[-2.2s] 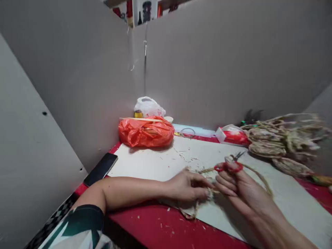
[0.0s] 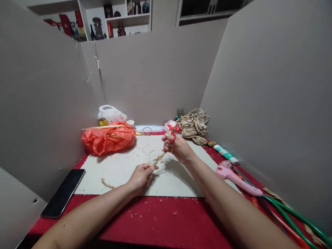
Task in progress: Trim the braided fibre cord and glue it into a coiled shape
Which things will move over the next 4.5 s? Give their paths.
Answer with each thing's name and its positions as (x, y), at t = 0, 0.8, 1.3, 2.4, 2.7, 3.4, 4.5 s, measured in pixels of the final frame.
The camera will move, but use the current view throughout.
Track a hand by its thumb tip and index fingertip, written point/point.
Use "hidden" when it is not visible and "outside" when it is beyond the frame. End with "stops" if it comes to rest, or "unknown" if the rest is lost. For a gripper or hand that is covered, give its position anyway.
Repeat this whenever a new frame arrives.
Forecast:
braided fibre cord: (159, 158) (142, 155) (151, 150) (154, 151) stops
small red-handled scissors: (171, 136) (157, 157) (163, 165) (164, 167) (165, 164) (165, 167) (166, 168)
left hand: (158, 166)/(158, 170) (147, 159)/(148, 162) (156, 158)/(157, 157) (158, 159)/(158, 160) stops
right hand: (165, 133)/(164, 139) (156, 160)/(163, 165) (167, 169)/(170, 169) (168, 170)/(172, 171) (170, 167)/(173, 170) (169, 171)/(172, 172) (170, 172)/(175, 175)

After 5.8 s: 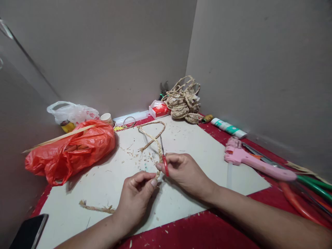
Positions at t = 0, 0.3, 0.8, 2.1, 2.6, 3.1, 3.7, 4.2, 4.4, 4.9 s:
braided fibre cord: (160, 156) (151, 158) (143, 156) (155, 166) (165, 164) (160, 160) (152, 156) (154, 158) (153, 158) (149, 156)
small red-handled scissors: (164, 158) (168, 153) (162, 172) (166, 153) (180, 142) (174, 142) (166, 173) (167, 176) (167, 177) (168, 171)
left hand: (158, 181)/(159, 180) (149, 172)/(151, 173) (146, 168)/(148, 167) (156, 179)/(164, 180) (163, 185)/(166, 182) (155, 177)/(156, 175) (149, 171)/(150, 167) (149, 172)/(151, 169) (150, 173)/(150, 169) (145, 169)/(147, 168)
right hand: (155, 166)/(168, 175) (159, 161)/(174, 168) (165, 180)/(176, 180) (157, 164)/(160, 174) (166, 150)/(169, 154) (164, 150)/(173, 158) (172, 179)/(184, 182) (173, 181)/(185, 184) (173, 181)/(184, 184) (175, 176)/(187, 180)

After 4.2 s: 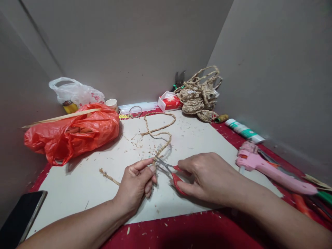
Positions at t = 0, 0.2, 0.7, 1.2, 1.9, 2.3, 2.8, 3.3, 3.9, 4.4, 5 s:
braided fibre cord: (161, 150) (161, 150) (156, 148) (156, 148) (158, 148) (154, 145) (154, 144) (155, 147) (153, 149) (151, 151) (150, 150)
small red-handled scissors: (172, 171) (172, 171) (174, 165) (171, 167) (171, 168) (174, 169) (173, 168) (178, 165) (173, 170) (172, 173) (174, 170)
left hand: (156, 164)/(156, 161) (156, 165)/(155, 161) (151, 161)/(152, 160) (151, 161)/(152, 159) (153, 164)/(153, 160) (150, 160)/(152, 159) (151, 162)/(153, 161) (150, 160)/(155, 163) (155, 167)/(154, 168) (154, 167)/(156, 167) (152, 164)/(152, 163)
right hand: (179, 176)/(192, 181) (178, 176)/(190, 181) (181, 171)/(193, 177) (176, 173)/(184, 173) (176, 171)/(185, 178) (181, 175)/(195, 182) (180, 174)/(193, 183) (185, 171)/(198, 179) (180, 176)/(193, 181) (178, 180)/(192, 185) (181, 174)/(195, 184)

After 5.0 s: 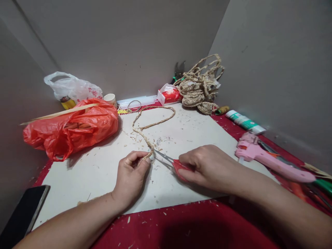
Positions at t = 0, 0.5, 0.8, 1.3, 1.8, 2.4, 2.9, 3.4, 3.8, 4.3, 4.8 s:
braided fibre cord: (149, 143) (151, 143) (150, 144) (154, 141) (175, 153) (173, 151) (151, 139) (150, 139) (146, 141) stops
small red-handled scissors: (173, 163) (171, 162) (170, 162) (172, 152) (186, 132) (185, 130) (171, 157) (168, 160) (167, 163) (171, 154) (169, 159)
left hand: (150, 157)/(151, 156) (153, 158)/(153, 157) (154, 158)/(155, 156) (156, 158)/(156, 155) (166, 171)/(173, 170) (163, 167)/(167, 167) (148, 157)/(149, 154) (151, 158)/(148, 159) (151, 158)/(148, 160) (150, 156)/(152, 158) (147, 152)/(150, 152)
right hand: (180, 166)/(193, 175) (176, 168)/(189, 172) (176, 168)/(188, 174) (172, 160)/(188, 170) (174, 140)/(182, 152) (172, 138)/(186, 149) (177, 165)/(188, 167) (175, 167)/(183, 168) (173, 167)/(184, 171) (175, 161)/(186, 167) (176, 165)/(184, 166)

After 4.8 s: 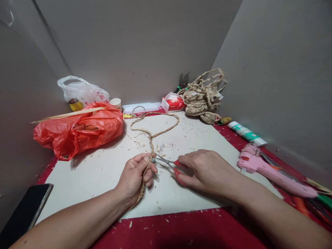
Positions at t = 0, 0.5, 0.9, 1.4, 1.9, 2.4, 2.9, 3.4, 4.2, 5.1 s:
braided fibre cord: (151, 145) (152, 145) (152, 145) (152, 145) (153, 145) (154, 145) (153, 146) (152, 146) (172, 152) (212, 198)
small red-handled scissors: (173, 165) (170, 166) (169, 165) (168, 166) (168, 166) (167, 169) (171, 163) (168, 168) (186, 150) (231, 147)
left hand: (153, 156)/(154, 157) (154, 157)/(155, 157) (153, 157)/(153, 156) (152, 157)/(153, 156) (152, 157)/(154, 157) (152, 157)/(153, 157) (152, 157)/(153, 160) (152, 157)/(152, 161) (184, 186)/(173, 187) (204, 213)/(195, 203)
right hand: (179, 171)/(188, 173) (175, 171)/(182, 171) (173, 171)/(181, 171) (173, 174)/(182, 172) (173, 172)/(181, 172) (172, 176)/(181, 177) (176, 168)/(185, 175) (173, 174)/(181, 175) (179, 153)/(171, 156) (231, 150)/(208, 155)

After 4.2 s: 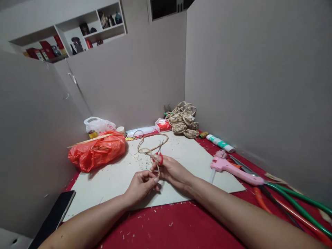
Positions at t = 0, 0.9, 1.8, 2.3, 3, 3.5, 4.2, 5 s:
braided fibre cord: (153, 156) (170, 177) (138, 165) (139, 164) (139, 165) (139, 165) (141, 165) (151, 155)
small red-handled scissors: (160, 154) (171, 147) (156, 166) (153, 183) (153, 185) (152, 187) (153, 169) (162, 157)
left hand: (160, 177)/(158, 182) (165, 185)/(169, 188) (136, 177)/(138, 179) (139, 179)/(140, 180) (139, 180)/(140, 183) (139, 180)/(139, 182) (139, 178)/(142, 180) (155, 195)/(161, 199)
right hand: (154, 155)/(154, 160) (165, 146)/(166, 153) (153, 175)/(161, 175) (157, 188)/(161, 183) (156, 190)/(162, 187) (156, 192)/(164, 194) (148, 176)/(158, 184) (156, 157)/(159, 163)

